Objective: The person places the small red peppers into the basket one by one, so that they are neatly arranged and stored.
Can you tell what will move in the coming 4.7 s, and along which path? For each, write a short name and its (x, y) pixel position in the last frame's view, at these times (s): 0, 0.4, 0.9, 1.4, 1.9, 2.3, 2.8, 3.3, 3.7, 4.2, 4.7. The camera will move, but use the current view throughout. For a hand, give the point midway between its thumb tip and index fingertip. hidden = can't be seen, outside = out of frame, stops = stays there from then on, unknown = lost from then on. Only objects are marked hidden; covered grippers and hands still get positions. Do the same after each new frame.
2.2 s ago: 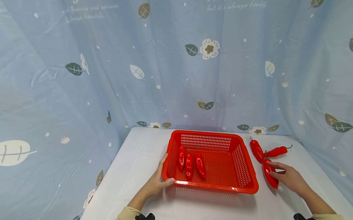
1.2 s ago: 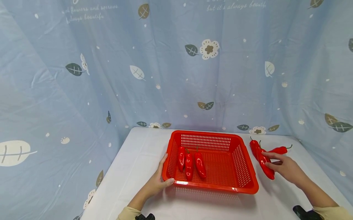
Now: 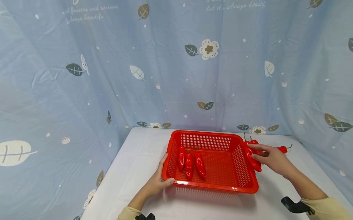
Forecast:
small red pepper: (252, 157) (244, 156) (238, 155) (231, 152) (226, 150) (224, 151) (221, 154) (216, 158) (213, 162) (208, 163) (208, 164)
right hand: (250, 153) (242, 152) (237, 152) (230, 149) (225, 147) (222, 147) (218, 150) (213, 156) (210, 159) (205, 160) (205, 161)

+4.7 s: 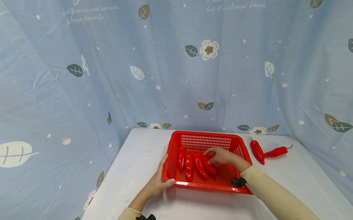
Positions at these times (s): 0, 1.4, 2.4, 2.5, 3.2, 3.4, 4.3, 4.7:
right hand: (205, 162) (214, 156) (221, 150) (222, 149) (231, 145) (234, 145) (249, 144) (255, 147)

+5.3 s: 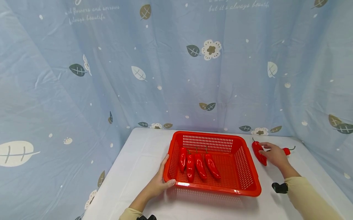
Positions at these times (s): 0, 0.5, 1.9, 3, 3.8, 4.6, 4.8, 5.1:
small red pepper: (259, 153) (258, 153) (263, 168) (263, 165) (261, 161) (257, 158) (254, 156) (249, 155)
right hand: (262, 150) (260, 152) (263, 165) (264, 162) (262, 158) (257, 154) (255, 154) (249, 152)

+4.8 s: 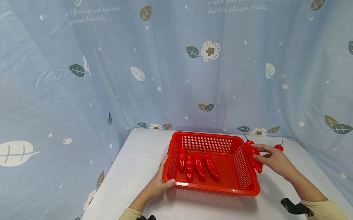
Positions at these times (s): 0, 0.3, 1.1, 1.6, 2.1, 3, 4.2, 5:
small red pepper: (253, 156) (248, 154) (233, 152) (230, 152) (225, 158) (222, 164) (217, 169) (216, 168)
right hand: (253, 154) (247, 152) (231, 150) (227, 149) (221, 156) (218, 162) (214, 166) (215, 165)

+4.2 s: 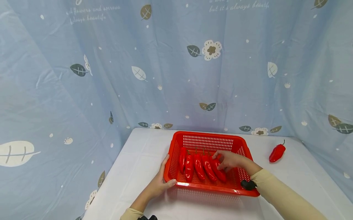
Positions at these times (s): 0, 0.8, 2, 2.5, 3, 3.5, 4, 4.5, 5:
right hand: (215, 166) (216, 165) (224, 155) (231, 153) (241, 150) (248, 147) (262, 148) (270, 150) (279, 152)

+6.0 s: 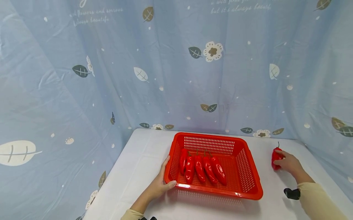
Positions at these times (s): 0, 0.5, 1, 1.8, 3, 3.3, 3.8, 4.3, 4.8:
small red pepper: (277, 158) (275, 164) (274, 170) (272, 171) (270, 169) (270, 170) (267, 168) (264, 166) (258, 164)

